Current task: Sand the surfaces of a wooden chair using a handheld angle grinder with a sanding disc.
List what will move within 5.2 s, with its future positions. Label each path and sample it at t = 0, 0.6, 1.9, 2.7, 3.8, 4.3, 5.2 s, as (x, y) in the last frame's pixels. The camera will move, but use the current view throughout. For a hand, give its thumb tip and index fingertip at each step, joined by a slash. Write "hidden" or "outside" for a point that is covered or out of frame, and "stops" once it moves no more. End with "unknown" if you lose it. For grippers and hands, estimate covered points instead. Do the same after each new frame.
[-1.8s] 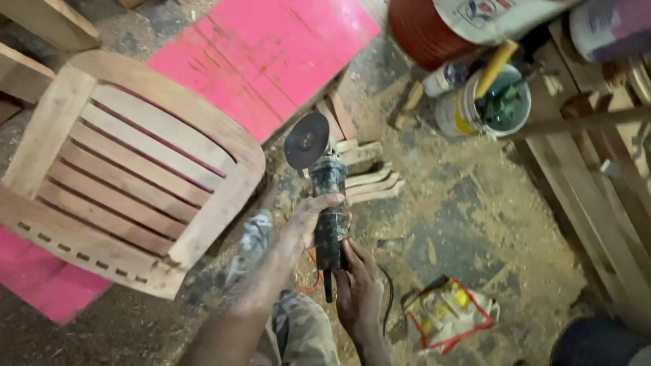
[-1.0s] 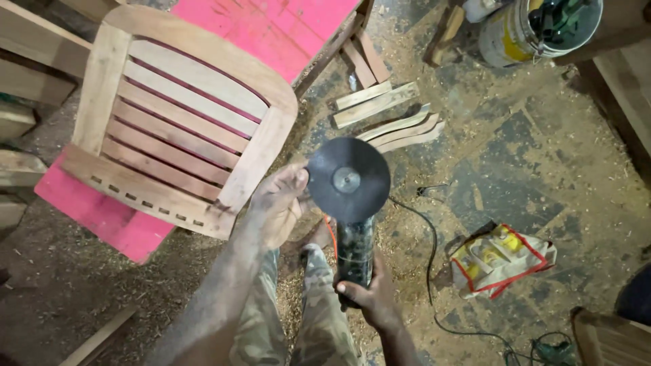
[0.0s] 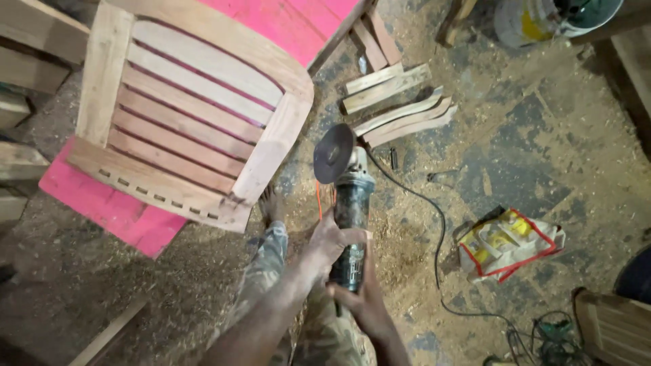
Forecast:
angle grinder with sanding disc: (352, 200) (357, 201) (358, 185) (352, 178) (334, 216) (324, 229) (315, 253)
slatted wooden chair seat: (191, 114) (191, 114) (234, 103) (223, 103) (240, 107) (261, 112) (282, 111)
left hand: (368, 236)/(358, 213) (373, 235)/(364, 220) (295, 131)/(292, 97) (295, 130)/(289, 101) (301, 133)/(295, 101) (306, 126)/(300, 97) (316, 111)/(305, 85)
right hand: (329, 289)/(359, 247) (358, 286)/(375, 255) (382, 160)/(356, 163) (375, 154)/(348, 158) (357, 195)/(333, 196) (342, 211)/(320, 214) (326, 235)/(317, 235)

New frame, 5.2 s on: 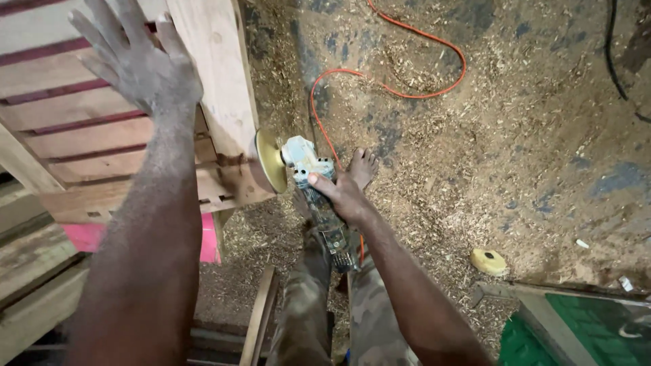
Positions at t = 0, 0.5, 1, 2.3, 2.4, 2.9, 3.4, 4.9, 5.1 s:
angle grinder with sanding disc: (319, 199) (333, 220) (353, 240) (320, 189) (314, 193) (332, 227) (366, 226) (289, 164) (294, 175)
slatted wooden chair seat: (102, 71) (116, 75) (130, 82) (99, 87) (101, 85) (105, 83) (111, 88) (69, 49) (72, 52)
left hand: (164, 16)/outside (165, 12)/outside (172, 24)/(126, 12) (189, 122)/(162, 89) (188, 121)/(162, 88) (188, 116)/(160, 83) (246, 216)/(254, 177) (145, 45)/(96, 10) (144, 48)/(98, 15)
right hand: (312, 177)/(318, 169) (321, 207)/(329, 184) (344, 228)/(345, 222) (321, 164)/(308, 171) (312, 170)/(305, 172) (320, 216)/(320, 202) (368, 205)/(360, 209) (279, 139)/(282, 129) (283, 154)/(292, 143)

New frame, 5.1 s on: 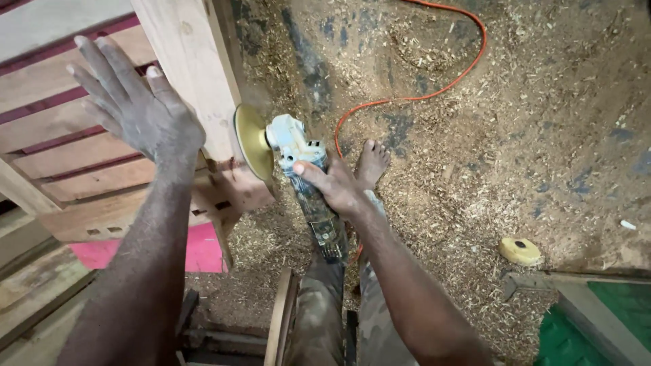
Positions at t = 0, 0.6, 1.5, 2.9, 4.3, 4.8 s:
angle grinder with sanding disc: (309, 186) (329, 215) (375, 249) (224, 194) (353, 212) (411, 221)
slatted wooden chair seat: (81, 86) (94, 97) (96, 121) outside outside outside
left hand: (150, 74)/(102, 46) (155, 69)/(107, 43) (182, 68)/(146, 38) (206, 211)/(222, 188) (267, 197)/(222, 161) (212, 104)/(127, 72)
right hand: (297, 167)/(304, 152) (315, 204)/(317, 188) (361, 236)/(362, 226) (226, 210)/(238, 157) (328, 218)/(364, 191) (392, 216)/(428, 193)

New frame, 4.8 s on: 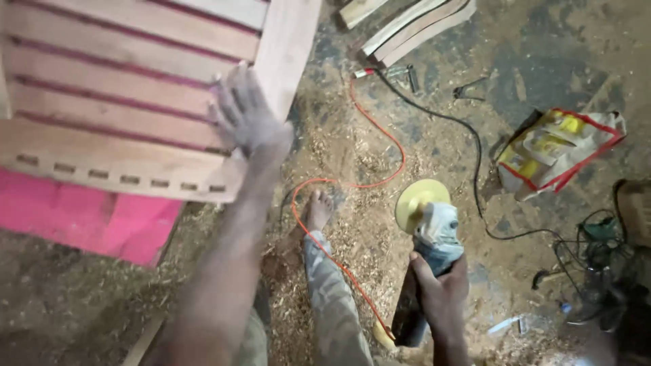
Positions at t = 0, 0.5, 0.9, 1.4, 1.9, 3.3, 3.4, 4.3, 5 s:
angle grinder with sanding disc: (429, 262) (441, 266) (386, 266) (341, 236) (339, 235) (364, 225) (358, 229) (352, 226) (348, 227)
slatted wooden chair seat: (137, 66) (183, 110) (213, 106) (222, 95) (222, 102) (220, 97) (219, 95) (245, 92) (254, 78)
left hand: (291, 122)/(247, 67) (236, 238)/(213, 190) (250, 117)/(214, 78) (286, 96)/(262, 62) (288, 97)/(266, 61) (288, 99)/(269, 60) (288, 101)/(269, 63) (288, 87)/(267, 54) (286, 86)/(261, 49)
right hand: (420, 255)/(442, 246) (452, 256)/(442, 246) (408, 250)/(381, 243) (373, 219)/(340, 217) (372, 216)/(334, 215) (391, 202)/(356, 204) (386, 208)/(351, 209) (376, 211)/(345, 209) (370, 210)/(343, 208)

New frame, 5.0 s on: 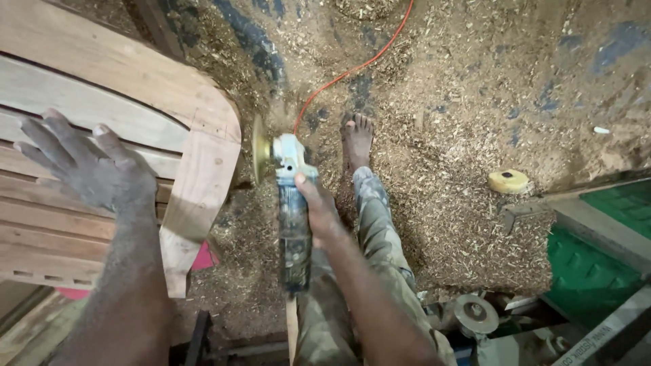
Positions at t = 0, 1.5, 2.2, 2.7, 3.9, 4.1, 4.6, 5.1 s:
angle grinder with sanding disc: (293, 205) (320, 200) (303, 140) (313, 159) (310, 189) (297, 192) (286, 231) (313, 184)
slatted wooden chair seat: (66, 153) (79, 210) (72, 226) (73, 223) (89, 173) (86, 160) (79, 180) (61, 204)
left hand: (99, 131)/(47, 113) (131, 165)/(79, 151) (123, 174)/(74, 166) (118, 167)/(68, 163) (110, 142)/(61, 126) (112, 133)/(66, 114) (104, 158)/(50, 140) (109, 156)/(55, 145)
right hand: (302, 175)/(283, 183) (320, 168)/(304, 180) (277, 105)/(283, 126) (293, 123)/(294, 145) (315, 157)/(296, 167) (300, 164)/(286, 172) (296, 200)/(278, 212) (307, 146)/(295, 165)

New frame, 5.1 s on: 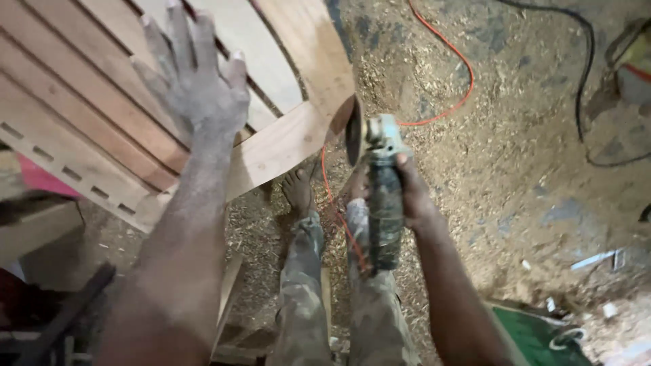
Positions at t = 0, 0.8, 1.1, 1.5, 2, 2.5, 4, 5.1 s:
angle grinder with sanding disc: (384, 187) (349, 205) (331, 211) (331, 211) (378, 194) (402, 145) (319, 248) (356, 227)
slatted wooden chair seat: (158, 66) (153, 79) (152, 75) (162, 85) (150, 100) (127, 107) (178, 84) (158, 60)
left hand: (234, 56)/(195, 13) (241, 60)/(202, 15) (241, 59)/(201, 13) (237, 57)/(197, 17) (223, 68)/(185, 28) (212, 76)/(181, 41) (218, 65)/(192, 22) (176, 9)/outside
right hand: (405, 154)/(372, 163) (377, 178)/(339, 180) (363, 187)/(324, 189) (364, 189)/(328, 191) (403, 160)/(363, 170) (413, 102)/(381, 127) (350, 223)/(321, 220) (388, 209)/(348, 210)

